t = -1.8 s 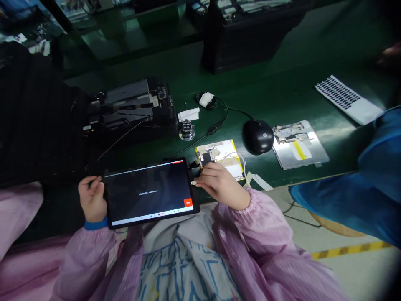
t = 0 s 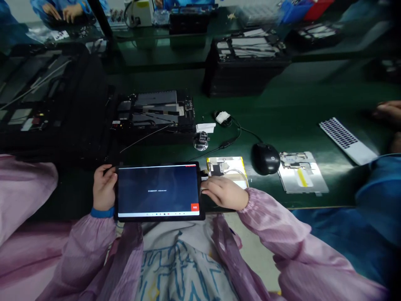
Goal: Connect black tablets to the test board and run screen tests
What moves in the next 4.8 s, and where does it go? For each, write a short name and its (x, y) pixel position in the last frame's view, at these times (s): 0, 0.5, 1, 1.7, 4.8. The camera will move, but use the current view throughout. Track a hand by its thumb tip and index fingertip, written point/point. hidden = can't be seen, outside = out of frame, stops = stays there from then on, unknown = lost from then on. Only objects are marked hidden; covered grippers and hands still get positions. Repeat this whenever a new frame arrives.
black tablet: (159, 191) (159, 192) (159, 191) (160, 191) (140, 194)
black tablet: (249, 48) (249, 48) (249, 48) (249, 48) (162, 68)
left hand: (118, 172)/(109, 166) (120, 171)/(109, 165) (120, 171)/(109, 165) (119, 172)/(110, 165) (102, 180)/(107, 177)
right hand: (203, 192)/(199, 190) (204, 193)/(202, 193) (205, 192)/(201, 191) (204, 192)/(200, 190) (187, 65)/(188, 74)

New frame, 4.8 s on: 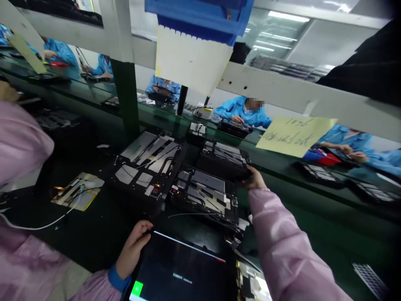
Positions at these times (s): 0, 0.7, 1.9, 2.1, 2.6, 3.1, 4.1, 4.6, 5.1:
black tablet: (182, 274) (184, 272) (183, 285) (184, 285) (184, 273) (182, 273) (181, 267) stops
black tablet: (224, 156) hidden (216, 181) (216, 180) (224, 190) stops
white cable: hidden hidden (248, 252) (248, 252) (248, 252) (260, 261) (272, 276) stops
black adapter cable: (285, 266) (285, 266) (285, 266) (285, 266) (285, 266) (285, 266) (279, 265) (270, 253) (263, 250)
left hand: (152, 232)/(152, 228) (152, 231)/(151, 226) (152, 237)/(150, 227) (153, 238)/(150, 226) (156, 231)/(151, 217) (154, 232)/(149, 225) (159, 230)/(154, 214) stops

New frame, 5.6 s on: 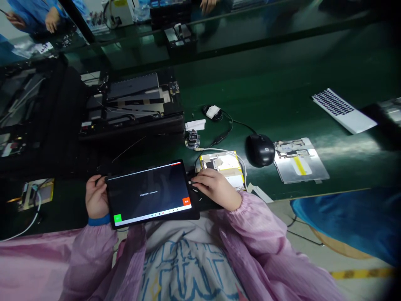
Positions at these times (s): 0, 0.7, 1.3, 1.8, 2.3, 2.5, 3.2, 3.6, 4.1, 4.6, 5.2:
black tablet: (150, 195) (153, 202) (152, 201) (151, 204) (150, 212) (150, 210) (151, 211) (150, 210) (151, 200) (152, 199) (147, 200)
left hand: (108, 185)/(99, 176) (107, 190)/(102, 184) (107, 190)/(102, 184) (107, 192)/(103, 186) (104, 202)/(102, 195) (108, 198)/(105, 191) (109, 201)/(106, 196) (110, 197)/(106, 191) (112, 190)/(110, 183) (112, 190)/(108, 183) (106, 187)/(100, 181)
right hand: (194, 184)/(190, 182) (190, 192)/(187, 192) (190, 192)/(187, 192) (195, 185)/(195, 185) (168, 186)/(168, 178) (145, 240)/(135, 231) (127, 263)/(116, 246) (156, 233)/(148, 216) (170, 221)/(164, 214) (169, 219)/(167, 202) (185, 225)/(197, 199)

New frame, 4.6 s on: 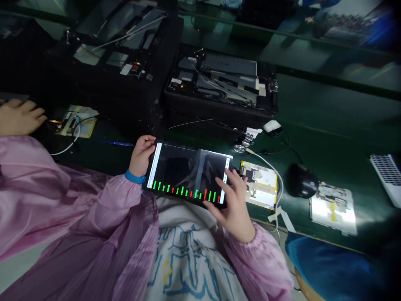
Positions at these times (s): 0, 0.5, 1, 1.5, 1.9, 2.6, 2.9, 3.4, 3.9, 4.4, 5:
black tablet: (190, 174) (187, 172) (191, 179) (190, 182) (190, 180) (190, 176) (191, 176) (188, 175) stops
blue pen: (117, 143) (117, 143) (117, 143) (117, 145) (128, 150) (132, 156) (137, 156) stops
left hand: (157, 148)/(154, 139) (154, 143)/(147, 134) (162, 148)/(160, 142) (125, 150)/(129, 144) (134, 152)/(136, 149) (142, 145)/(147, 151) (150, 141)/(155, 143) (155, 144)/(157, 141) stops
right hand: (208, 198)/(215, 181) (216, 210)/(238, 192) (222, 205)/(234, 187) (215, 211)/(235, 192) (215, 212)/(235, 193) (219, 208)/(233, 198) (220, 208)/(225, 205) (222, 217)/(237, 201) (247, 175)/(257, 163) (253, 180)/(247, 173) (242, 183)/(240, 174)

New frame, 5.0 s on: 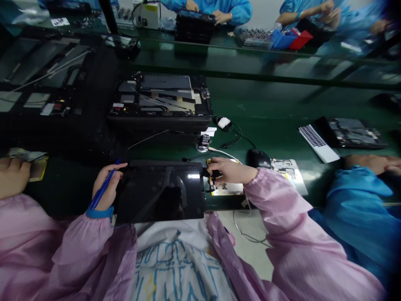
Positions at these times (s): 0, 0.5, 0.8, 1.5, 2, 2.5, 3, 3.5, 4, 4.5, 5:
black tablet: (160, 192) (162, 192) (162, 192) (156, 200) (166, 184) (168, 186) (170, 181) (170, 181) (167, 183) (167, 187) (197, 150)
blue pen: (105, 186) (106, 184) (105, 185) (86, 211) (98, 223) (97, 222) (156, 200) (171, 197) (163, 204) (105, 198) (117, 185)
left hand: (119, 172)/(122, 166) (120, 170)/(122, 166) (122, 171)/(122, 166) (110, 191)/(99, 193) (119, 205)/(115, 208) (114, 205)/(128, 200) (182, 192)/(184, 196) (194, 196)/(194, 201) (182, 198)/(176, 199) (131, 186)/(130, 185) unknown
right hand: (214, 183)/(209, 176) (217, 178)/(215, 179) (217, 179)/(215, 180) (197, 192)/(205, 197) (212, 189)/(199, 179) (186, 184)/(182, 169) (213, 164)/(207, 168) (206, 149)/(203, 151) (193, 199)/(192, 196) (194, 183)/(199, 168) (209, 176)/(214, 154)

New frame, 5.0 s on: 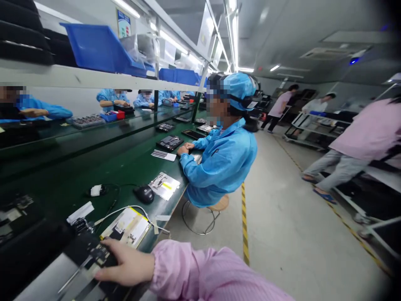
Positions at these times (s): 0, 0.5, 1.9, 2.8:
black tablet: (60, 276) (132, 189) (5, 171) (5, 171)
black tablet: (16, 219) (16, 219) outside outside
right hand: (85, 289)/(94, 250) (152, 183)/(156, 181) outside/(5, 208) outside/(108, 267)

